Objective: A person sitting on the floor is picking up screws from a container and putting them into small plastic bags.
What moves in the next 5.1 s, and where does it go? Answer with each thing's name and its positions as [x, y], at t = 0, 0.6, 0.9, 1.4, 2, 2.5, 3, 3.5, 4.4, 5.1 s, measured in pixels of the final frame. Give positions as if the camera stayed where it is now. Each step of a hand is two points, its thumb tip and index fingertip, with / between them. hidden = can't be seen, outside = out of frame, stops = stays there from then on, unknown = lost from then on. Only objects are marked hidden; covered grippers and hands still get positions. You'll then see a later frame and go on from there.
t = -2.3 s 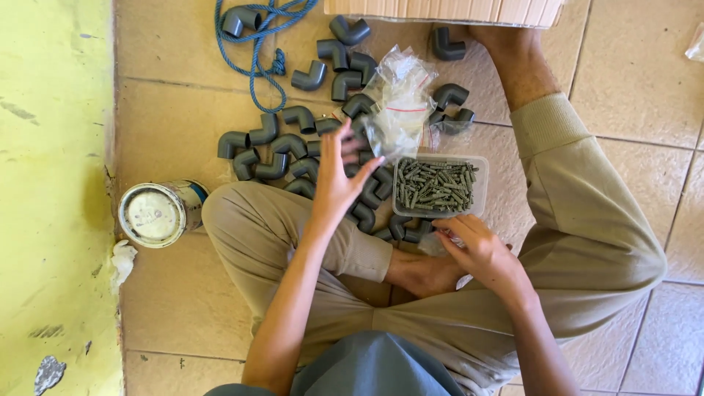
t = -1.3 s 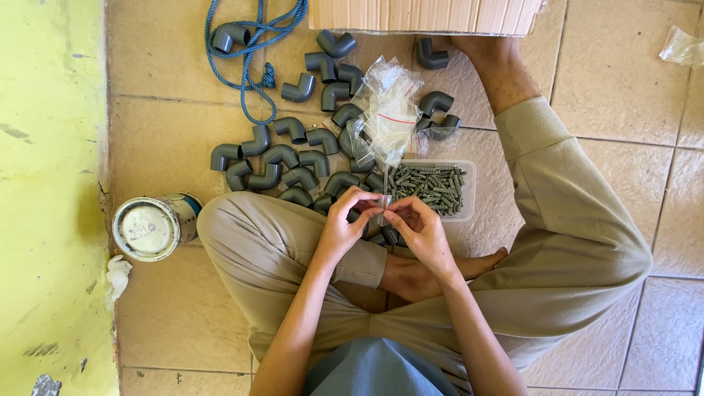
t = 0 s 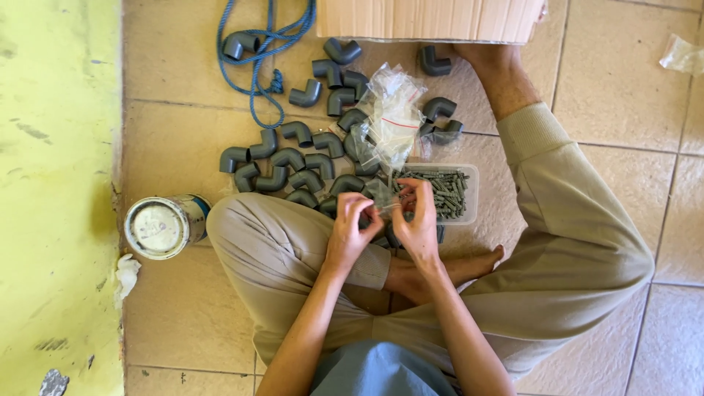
small clear zip bag: [382, 198] [380, 201] [386, 209] [382, 220] [386, 216] stops
left hand: [373, 211]/[371, 204] [371, 210]/[376, 203] [394, 235]/[394, 191] [390, 209]/[387, 203] [396, 215]/[387, 213] [400, 213]/[392, 208] [397, 213]/[389, 211] [398, 213]/[389, 208] [396, 213]/[397, 194] [390, 215]/[399, 201]
right hand: [397, 203]/[398, 182] [392, 198]/[384, 180] [394, 198]/[386, 180] [431, 197]/[430, 180] [418, 198]/[419, 192] [431, 193]/[426, 185] [407, 208]/[408, 185] [409, 204]/[408, 193] [416, 204]/[415, 197] [408, 210]/[406, 203]

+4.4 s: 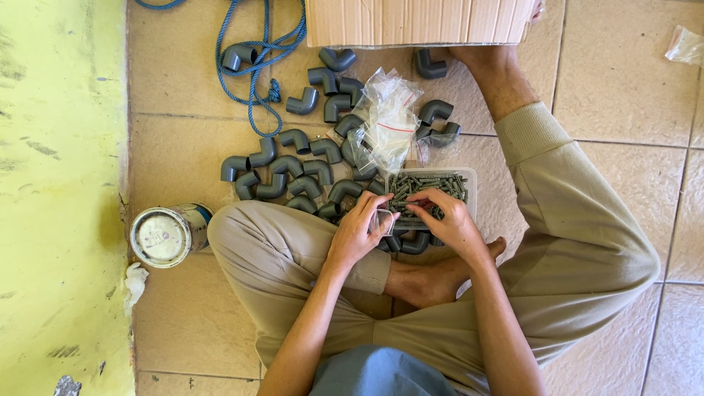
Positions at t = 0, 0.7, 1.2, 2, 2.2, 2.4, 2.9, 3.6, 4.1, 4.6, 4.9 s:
small clear zip bag: [383, 222] [385, 224] [385, 221] [382, 220] [382, 219] [382, 220] [381, 218] [380, 219] [369, 207] stops
grey plastic wall plugs: [399, 204] [395, 208] [391, 207] [388, 205] [389, 205] [388, 205] [386, 204] [382, 196] [379, 191] [376, 191] [372, 193]
left hand: [393, 217]/[392, 198] [388, 219]/[395, 204] [382, 216]/[390, 209] [383, 215]/[391, 203] [387, 215]/[390, 206] [390, 213]/[389, 207] [389, 213]/[387, 204] [391, 216]/[387, 209] [382, 202]/[380, 193] [379, 199]/[380, 188] [375, 200]/[378, 188]
right hand: [412, 208]/[410, 201] [405, 214]/[402, 207] [417, 204]/[422, 192] [419, 201]/[423, 192] [416, 201]/[420, 186] [421, 197]/[418, 189] [416, 206]/[415, 199] [421, 196]/[417, 195] [420, 197]/[418, 192] [421, 202]/[420, 197] [438, 189]/[437, 184]

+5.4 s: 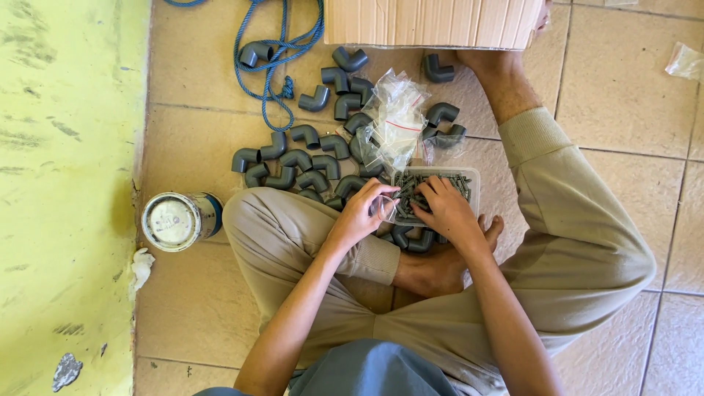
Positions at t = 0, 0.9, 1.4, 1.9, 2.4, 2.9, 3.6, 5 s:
small clear zip bag: [383, 207] [388, 210] [388, 210] [390, 211] [390, 212] [390, 211] [391, 211] [396, 225]
grey plastic wall plugs: [394, 195] [399, 198] [398, 197] [401, 198] [398, 199] [399, 200] [401, 199] [416, 215]
silver metal screws: hidden hidden hidden hidden hidden hidden [437, 194] [435, 216]
left hand: [396, 204]/[399, 189] [398, 206]/[400, 193] [398, 205]/[401, 194] [400, 205]/[404, 194] [401, 207]/[400, 197] [403, 206]/[401, 197] [400, 206]/[401, 197] [406, 221]/[407, 212]
right hand: [416, 206]/[419, 193] [437, 207]/[439, 199] [434, 202]/[437, 196] [424, 202]/[423, 193] [438, 198]/[439, 191] [435, 207]/[440, 199] [436, 200]/[437, 194] [432, 225]/[436, 214]

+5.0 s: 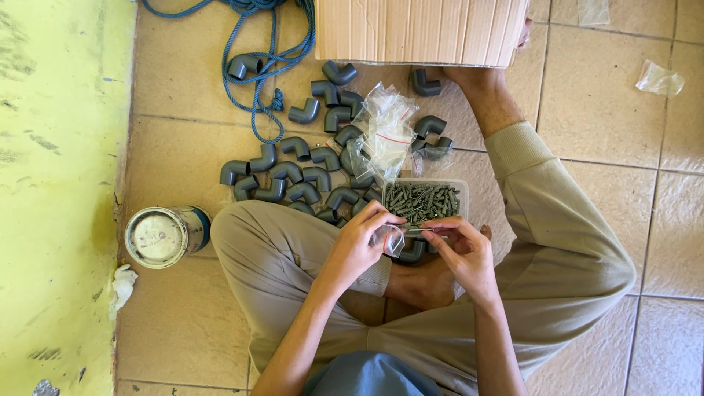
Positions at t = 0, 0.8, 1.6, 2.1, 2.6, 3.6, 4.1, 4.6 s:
right hand: [424, 238]/[428, 227] [440, 230]/[444, 222] [432, 223]/[431, 231] [429, 235]/[434, 244] [433, 230]/[432, 250] [427, 224]/[433, 250] [432, 225]/[436, 231] [424, 217]/[427, 250]

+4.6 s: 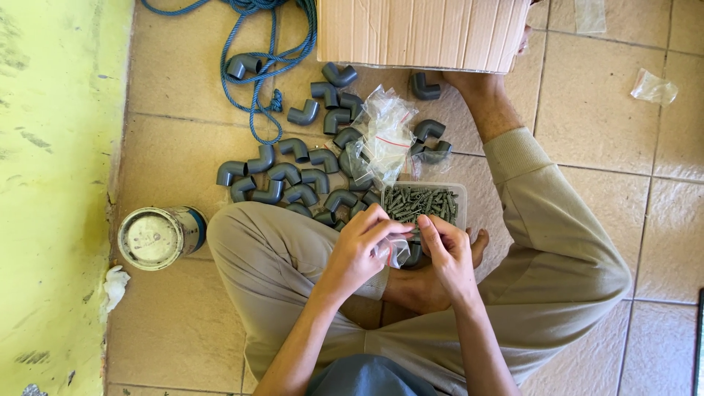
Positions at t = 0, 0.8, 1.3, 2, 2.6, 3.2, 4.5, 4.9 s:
small clear zip bag: [395, 250] [390, 241] [393, 243] [397, 245] [395, 244] [393, 245] [380, 231] [392, 236]
left hand: [401, 238]/[407, 235] [397, 231]/[404, 222] [398, 231]/[406, 226] [406, 233]/[411, 227] [413, 236]/[414, 228] [404, 234]/[404, 230] [403, 224]/[403, 236] [412, 233]/[412, 227]
right hand: [422, 220]/[425, 253] [435, 214]/[434, 242] [436, 218]/[431, 228] [434, 222]/[430, 244] [450, 222]/[436, 242] [434, 220]/[429, 238] [442, 228]/[438, 222] [427, 234]/[425, 224]

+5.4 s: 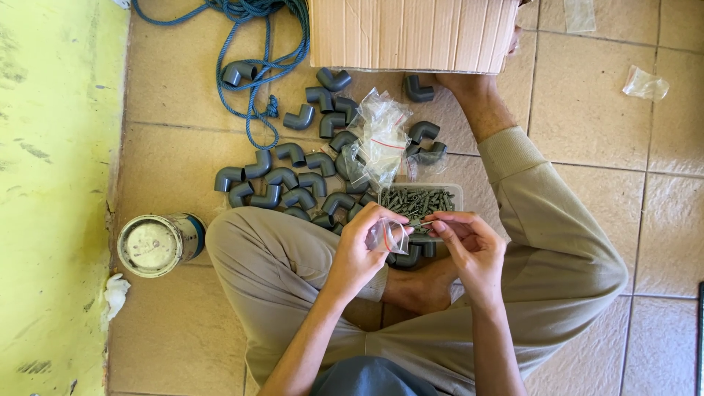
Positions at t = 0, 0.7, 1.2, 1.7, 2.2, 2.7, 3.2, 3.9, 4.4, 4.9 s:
small clear zip bag: [389, 236] [389, 239] [396, 244] [390, 247] [391, 247] [392, 246] [407, 259] [396, 246] [401, 235] [399, 234]
grey plastic wall plugs: [412, 225] [414, 226] [417, 228] [418, 236] [419, 242] [418, 237] [418, 238] [420, 231] [419, 243] [418, 255]
silver metal screws: [428, 222] [430, 224] [426, 228] [426, 236] hidden hidden hidden hidden hidden hidden
left hand: [410, 234]/[406, 224] [409, 235]/[408, 225] [408, 236]/[416, 225] [407, 242]/[415, 234] [420, 255]/[418, 246] [411, 250]/[415, 239] [409, 248]/[416, 240] [423, 238]/[419, 225] [422, 235]/[417, 231] [420, 233]/[414, 232]
right hand: [440, 226]/[441, 216] [447, 224]/[450, 218] [433, 229]/[436, 227] [430, 233]/[435, 246] [427, 235]/[430, 254] [421, 232]/[437, 264] [431, 224]/[436, 260] [438, 226]/[431, 244] [429, 230]/[423, 246] [423, 230]/[420, 244]

